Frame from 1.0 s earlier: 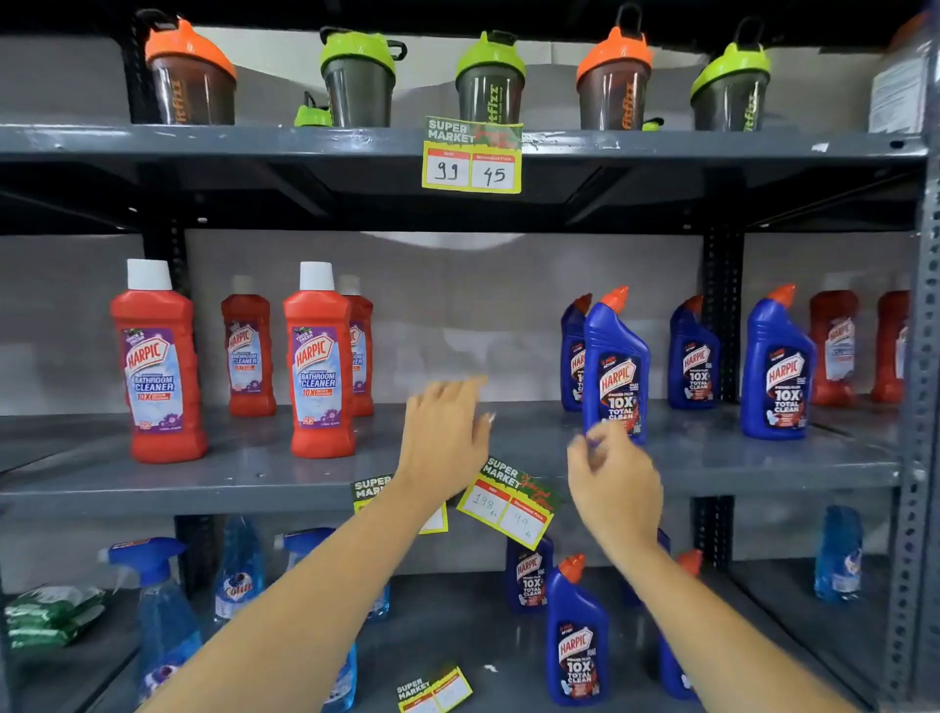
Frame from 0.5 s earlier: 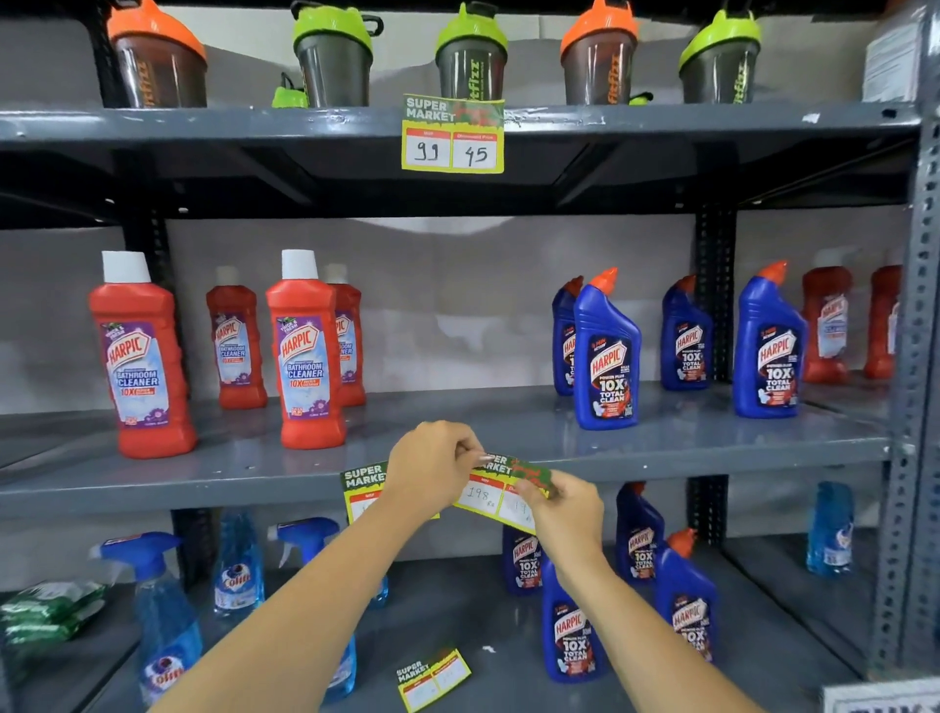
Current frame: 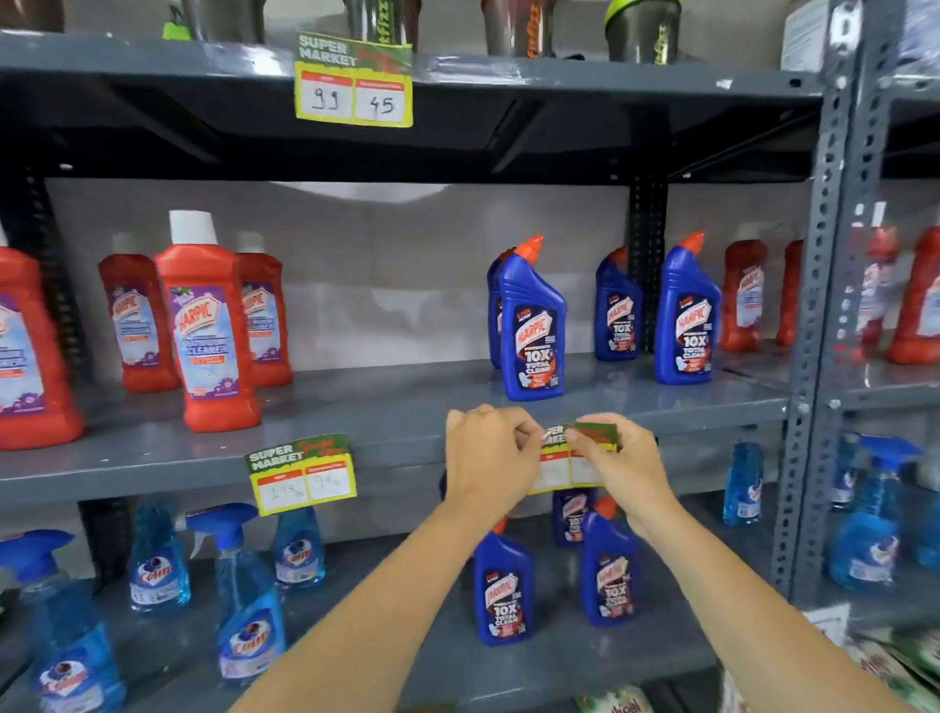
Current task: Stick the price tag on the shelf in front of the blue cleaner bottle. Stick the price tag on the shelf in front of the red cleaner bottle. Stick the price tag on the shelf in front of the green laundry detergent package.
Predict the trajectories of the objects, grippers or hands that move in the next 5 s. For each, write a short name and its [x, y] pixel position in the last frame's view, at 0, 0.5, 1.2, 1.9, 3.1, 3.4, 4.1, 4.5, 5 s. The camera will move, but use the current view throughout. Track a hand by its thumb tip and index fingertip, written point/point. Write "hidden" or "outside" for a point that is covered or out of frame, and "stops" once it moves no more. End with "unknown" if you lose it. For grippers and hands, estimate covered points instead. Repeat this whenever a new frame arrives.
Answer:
yellow and green price tag: [568, 456] [634, 443] [628, 443] [636, 442] stops
yellow and green price tag: [301, 475] [301, 475] [301, 475] [313, 470] [113, 501] [115, 500] [105, 503] stops
left hand: [532, 433]/[538, 442] [598, 426]/[594, 440] [592, 431]/[578, 428] [256, 468]/[245, 445] [58, 493]/[43, 463] [51, 483]/[47, 465] outside/[178, 696] outside outside
right hand: [566, 434]/[573, 426] [627, 415]/[640, 419] [630, 423]/[656, 404] [316, 452]/[327, 433] [105, 473]/[150, 441] [112, 466]/[149, 448] [417, 645]/[419, 617] outside outside

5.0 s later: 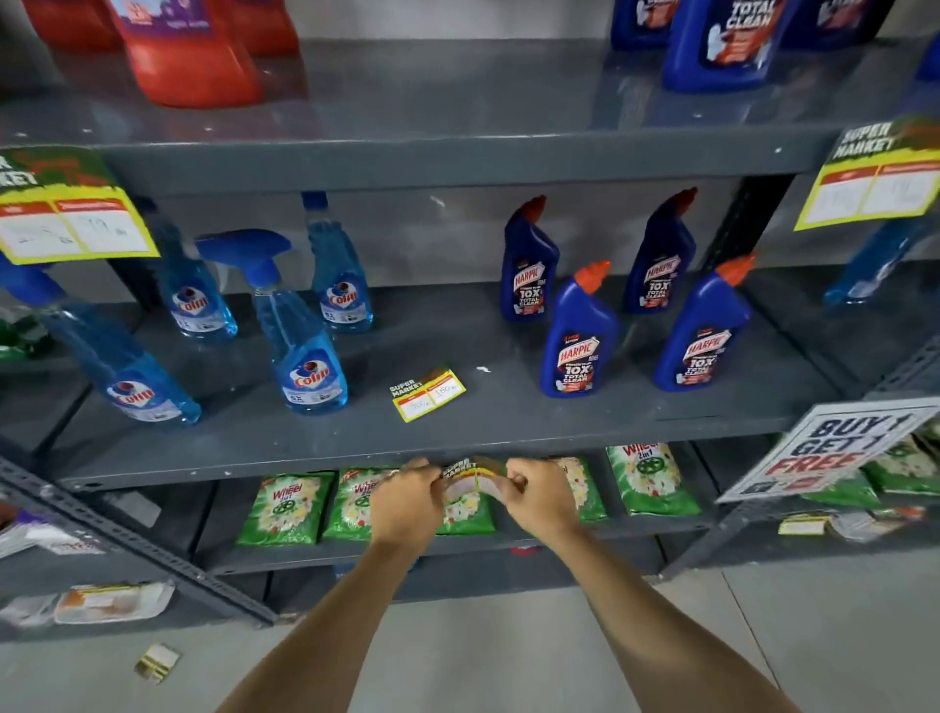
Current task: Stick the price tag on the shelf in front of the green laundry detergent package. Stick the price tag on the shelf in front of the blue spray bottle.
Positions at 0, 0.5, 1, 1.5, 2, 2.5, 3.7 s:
yellow and green price tag: [473, 476] [639, 447] stops
yellow and green price tag: [427, 393] [427, 393] [427, 393] [427, 393] [434, 393] [409, 423] [284, 478]
left hand: [442, 476]/[434, 491] [607, 447]/[596, 455] [621, 450]/[598, 420] [605, 433]/[594, 417] [414, 384]/[385, 403] [374, 425]/[365, 443] [249, 483]/[261, 467]
right hand: [495, 482]/[524, 496] [665, 447]/[689, 465] [644, 445]/[667, 400] [640, 446]/[670, 395] [454, 365]/[481, 361] [429, 413]/[437, 423] [304, 476]/[320, 433]

